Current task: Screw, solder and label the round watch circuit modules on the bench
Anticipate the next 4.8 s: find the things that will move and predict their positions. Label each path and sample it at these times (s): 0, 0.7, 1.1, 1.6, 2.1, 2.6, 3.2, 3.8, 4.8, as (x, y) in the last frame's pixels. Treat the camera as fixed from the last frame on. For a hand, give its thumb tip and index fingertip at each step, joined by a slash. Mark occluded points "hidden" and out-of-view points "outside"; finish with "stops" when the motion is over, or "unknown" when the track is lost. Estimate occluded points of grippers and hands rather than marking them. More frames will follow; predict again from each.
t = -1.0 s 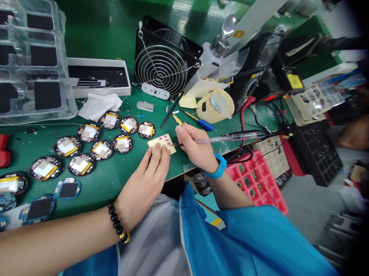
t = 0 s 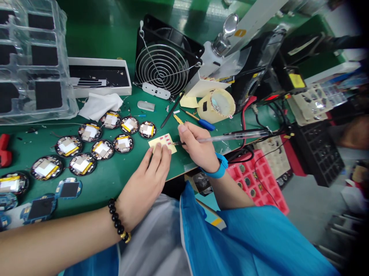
clear ballpoint pen: (222, 138) (222, 138) (222, 137) (224, 139) (245, 149) (227, 127) (219, 129) stops
yellow sticker backing sheet: (163, 144) (163, 144) (163, 144) (163, 144) (163, 144) (163, 144) (161, 146) (161, 151) (159, 149)
left hand: (159, 174)/(169, 152) (159, 175)/(170, 153) (159, 174)/(170, 152) (159, 174)/(170, 152) (159, 173)/(171, 150) (162, 172)/(170, 151) (164, 174)/(166, 159) (170, 197)/(167, 179) (112, 265)/(117, 243)
right hand: (179, 125)/(185, 143) (178, 125)/(185, 143) (179, 125)/(184, 142) (181, 124)/(185, 142) (251, 130)/(236, 127) (229, 139)/(234, 121) (173, 145)/(166, 144) (181, 153)/(170, 153) (173, 161)/(170, 160)

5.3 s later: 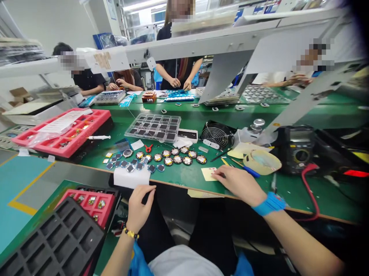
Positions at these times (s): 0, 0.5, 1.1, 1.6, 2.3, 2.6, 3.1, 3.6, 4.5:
round blue circuit board: (161, 168) (160, 167) (166, 168) (183, 180) (185, 180) (191, 175) (190, 171) stops
round blue circuit board: (151, 169) (151, 169) (151, 169) (151, 169) (151, 169) (151, 169) (151, 169) (171, 175) (173, 175)
left hand: (152, 191)/(156, 188) (163, 168)/(162, 161) (168, 170)/(166, 158) (187, 180)/(185, 164) (187, 183)/(189, 179) (193, 178)/(194, 174) (154, 171)/(149, 160) (174, 178)/(172, 167) (174, 179)/(171, 177)
right hand: (214, 174)/(216, 178) (214, 173)/(216, 177) (218, 171)/(217, 173) (188, 176)/(187, 178) (223, 176)/(219, 176) (214, 173)/(215, 174) (212, 173)/(215, 175) (216, 170)/(215, 174) (179, 179)/(177, 177)

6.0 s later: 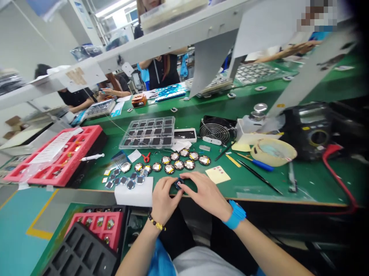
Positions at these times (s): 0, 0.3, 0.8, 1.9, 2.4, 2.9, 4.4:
round blue circuit board: (178, 184) (167, 179) (125, 140) hidden hidden hidden hidden
round blue circuit board: hidden hidden hidden (127, 183) (137, 182) (142, 179) (181, 188)
left hand: (179, 188)/(178, 179) (169, 183)/(167, 175) (127, 140)/(123, 140) (126, 187)/(124, 182) (142, 183)/(139, 175) (146, 182)/(138, 169) (184, 193)/(186, 177)
right hand: (182, 183)/(181, 177) (186, 183)/(183, 175) (186, 183)/(183, 177) (222, 171)/(225, 173) (224, 174)/(227, 175) (222, 172)/(222, 175) (219, 171)/(218, 172)

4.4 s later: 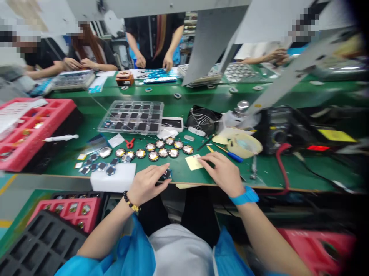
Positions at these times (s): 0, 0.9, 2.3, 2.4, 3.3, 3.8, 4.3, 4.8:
round blue circuit board: hidden hidden (159, 171) (160, 171) (107, 126) hidden hidden hidden
left hand: (168, 179)/(173, 164) (119, 140)/(115, 133) (160, 176)/(158, 162) (160, 177)/(157, 160) (105, 128)/(105, 127) (106, 150)/(104, 146) (117, 175)/(114, 167) (115, 174)/(113, 165)
right hand: (203, 160)/(201, 160) (201, 157)/(202, 160) (175, 170)/(173, 171) (166, 171)/(165, 173) (174, 170)/(169, 167) (205, 156)/(202, 156) (197, 158)/(199, 159) (195, 159)/(200, 161)

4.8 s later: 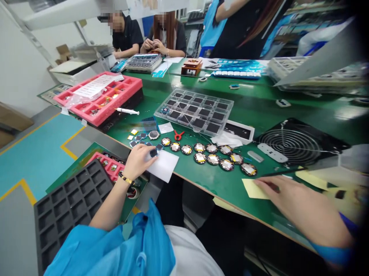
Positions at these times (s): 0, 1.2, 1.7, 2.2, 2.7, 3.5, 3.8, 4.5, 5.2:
round blue circuit board: (153, 153) (210, 177) (181, 149) (165, 108) hidden hidden hidden hidden hidden
round blue circuit board: hidden hidden hidden hidden (146, 146) (160, 145) (205, 180) (190, 164) (159, 107)
left hand: (156, 157)/(157, 148) (217, 183)/(222, 161) (186, 154)/(185, 145) (168, 106)/(162, 107) (149, 153)/(148, 145) (164, 152)/(159, 136) (204, 185)/(219, 165) (187, 169)/(195, 149) (162, 105)/(159, 106)
right hand: (255, 183)/(259, 187) (214, 181)/(213, 183) (271, 192)/(262, 185) (295, 194)/(288, 189) (265, 183)/(261, 184) (275, 180)/(270, 181) (227, 186)/(222, 185) (223, 186)/(216, 179) (227, 184)/(218, 179)

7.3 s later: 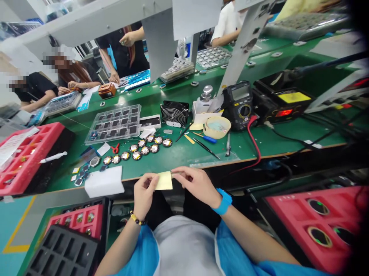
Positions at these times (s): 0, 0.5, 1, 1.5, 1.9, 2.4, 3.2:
yellow sticker backing sheet: (164, 181) (166, 203) (167, 222) (169, 226) (177, 227) (165, 228) (157, 217)
left hand: (158, 176)/(159, 179) (160, 208)/(161, 211) (163, 230)/(160, 219) (168, 233)/(168, 229) (178, 234)/(175, 237) (162, 232)/(163, 246) (152, 218)/(152, 223)
right hand: (173, 175)/(171, 175) (167, 205)/(170, 207) (167, 227)/(169, 218) (169, 228)/(169, 222) (174, 233)/(179, 242) (165, 231)/(176, 244) (166, 216)/(174, 231)

